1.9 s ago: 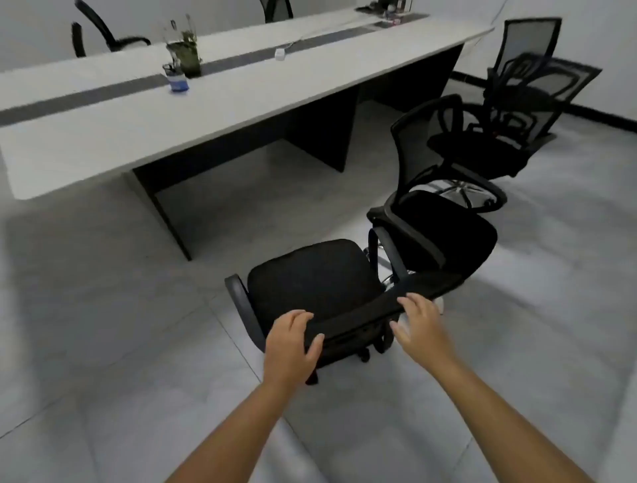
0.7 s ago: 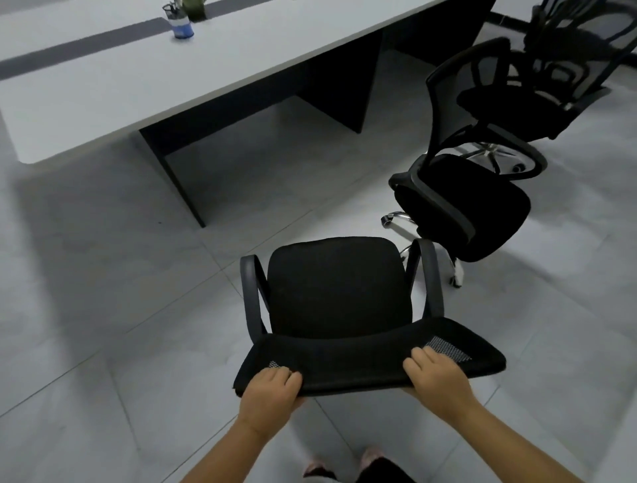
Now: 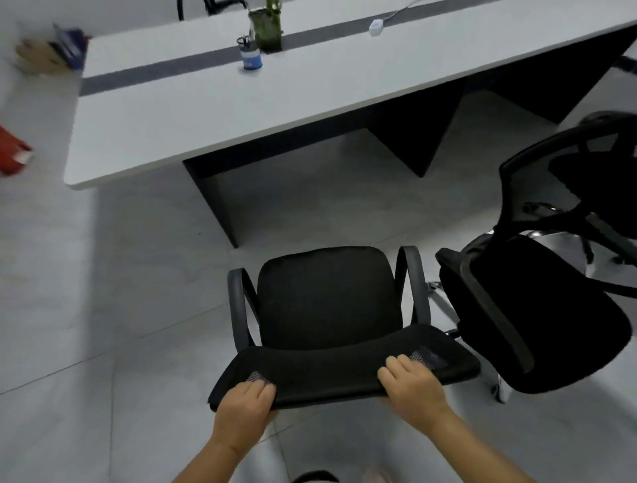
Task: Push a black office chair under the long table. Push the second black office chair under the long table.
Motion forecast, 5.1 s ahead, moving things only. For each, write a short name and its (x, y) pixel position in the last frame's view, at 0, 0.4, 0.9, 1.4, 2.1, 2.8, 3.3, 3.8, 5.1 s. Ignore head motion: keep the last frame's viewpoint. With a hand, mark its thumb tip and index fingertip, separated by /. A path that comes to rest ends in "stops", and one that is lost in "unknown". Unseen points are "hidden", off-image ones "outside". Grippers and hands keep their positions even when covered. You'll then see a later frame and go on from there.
black mesh office chair: (333, 327) (306, 274) (303, 234) (307, 208) (292, 204) (295, 215) (313, 199) stops
left hand: (286, 407)/(272, 402) (266, 315)/(254, 304) (246, 257)/(239, 225) (270, 210)/(261, 186) (244, 133)/(235, 147) (251, 136)/(243, 142) (334, 171)/(346, 149) (401, 170)/(408, 167) (562, 107)/(574, 101)
right hand: (385, 396)/(387, 381) (354, 312)/(348, 284) (313, 250)/(314, 222) (328, 169)/(327, 169) (303, 160)/(302, 144) (301, 152)/(304, 137) (360, 154)/(366, 152) (434, 157)/(451, 198) (560, 123)/(575, 139)

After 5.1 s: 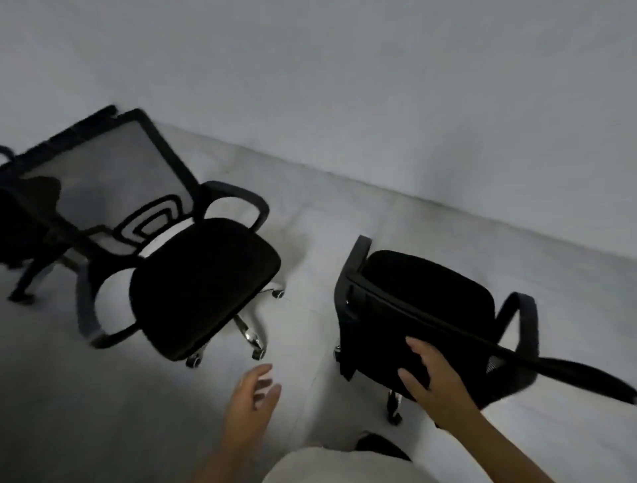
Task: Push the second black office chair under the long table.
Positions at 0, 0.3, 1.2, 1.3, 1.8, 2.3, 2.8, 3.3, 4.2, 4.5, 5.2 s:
black mesh office chair: (428, 324) (417, 325) (421, 327) (425, 329) (432, 318) (443, 292) (459, 278) (444, 261) (416, 264) (416, 292) (423, 395)
left hand: (275, 385)/(275, 370) (379, 319)/(387, 302) (506, 366)/(483, 355) (554, 352)/(505, 362) (585, 322)/(536, 337) (591, 264)/(557, 279) (627, 220)/(601, 253) (578, 185)/(569, 215) (513, 164)/(517, 182) (502, 186)/(510, 207) (536, 304)/(553, 331)
right hand: (393, 366)/(401, 334) (493, 364)/(512, 349) (559, 358)/(588, 346) (570, 344)/(596, 335) (585, 303)/(603, 291) (582, 260)/(601, 240) (574, 208)/(583, 188) (547, 160)/(525, 161) (474, 149)/(449, 155) (447, 190)/(433, 178) (461, 289)/(438, 277)

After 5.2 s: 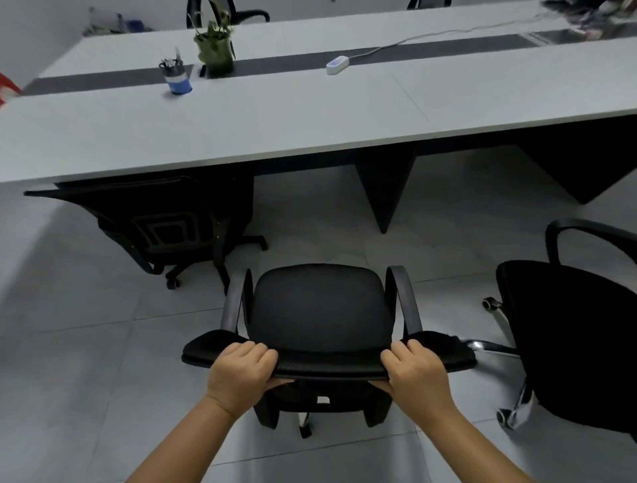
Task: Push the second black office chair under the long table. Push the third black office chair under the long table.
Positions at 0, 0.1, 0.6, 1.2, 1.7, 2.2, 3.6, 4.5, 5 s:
black mesh office chair: (321, 344) (326, 331) (367, 259) (361, 202) (358, 187) (357, 185) hidden hidden hidden
left hand: (295, 358)/(269, 355) (300, 334)/(273, 333) (367, 225)/(339, 241) (368, 154)/(345, 172) (353, 124)/(335, 142) (358, 123)/(337, 141) outside outside outside
right hand: (361, 367)/(391, 370) (363, 345)/(391, 351) (410, 227)/(432, 237) (398, 164)/(417, 164) (390, 129)/(400, 125) (384, 142)/(401, 136) outside unknown

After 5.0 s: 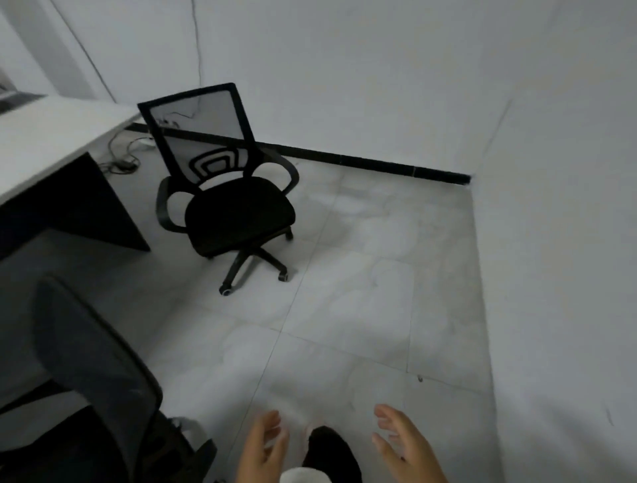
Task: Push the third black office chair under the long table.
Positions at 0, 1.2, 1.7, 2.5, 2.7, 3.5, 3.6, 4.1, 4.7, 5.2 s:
black mesh office chair: (95, 418) outside outside outside outside outside outside outside outside outside
left hand: (282, 436)/(281, 417) (129, 347)/(134, 372) (121, 418)/(138, 463) outside outside outside outside outside outside outside
right hand: (380, 444)/(380, 394) (114, 320)/(81, 317) (154, 352)/(129, 334) (120, 457)/(137, 415) (89, 447)/(119, 403) outside outside outside outside outside

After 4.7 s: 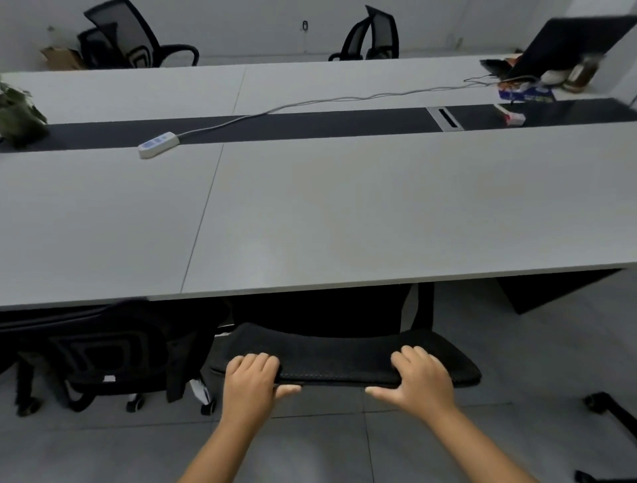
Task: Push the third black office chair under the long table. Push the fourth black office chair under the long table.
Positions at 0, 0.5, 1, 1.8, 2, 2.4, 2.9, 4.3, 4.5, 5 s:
black mesh office chair: (338, 344) (338, 333) (325, 339) (373, 318) stops
left hand: (301, 370)/(270, 368) (316, 322)/(288, 323) (323, 330)/(296, 326) outside outside outside outside outside outside outside
right hand: (366, 384)/(402, 381) (374, 317)/(406, 323) (375, 333)/(408, 335) outside outside unknown

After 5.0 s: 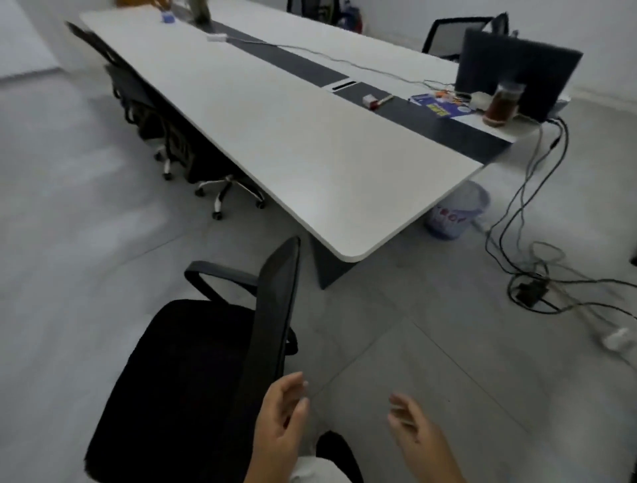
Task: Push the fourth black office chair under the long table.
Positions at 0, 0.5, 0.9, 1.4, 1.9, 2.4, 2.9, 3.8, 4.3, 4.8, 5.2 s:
black mesh office chair: (204, 373) (207, 365) (207, 362) (166, 381) (47, 374) outside outside outside (26, 164) (93, 149) (140, 143)
left hand: (310, 404)/(305, 377) (228, 371)/(234, 370) (248, 408)/(248, 437) (178, 450)/(160, 480) (15, 432)/(1, 465) outside outside outside (5, 163)/(21, 170) (71, 147)/(81, 155) (114, 147)/(116, 156)
right hand: (382, 427)/(383, 392) (275, 332)/(262, 301) (264, 344)/(291, 329) (216, 390)/(254, 375) (69, 402)/(136, 390) (10, 326)/(74, 326) outside outside outside/(12, 203) (79, 177)/(88, 188) (133, 170)/(140, 179)

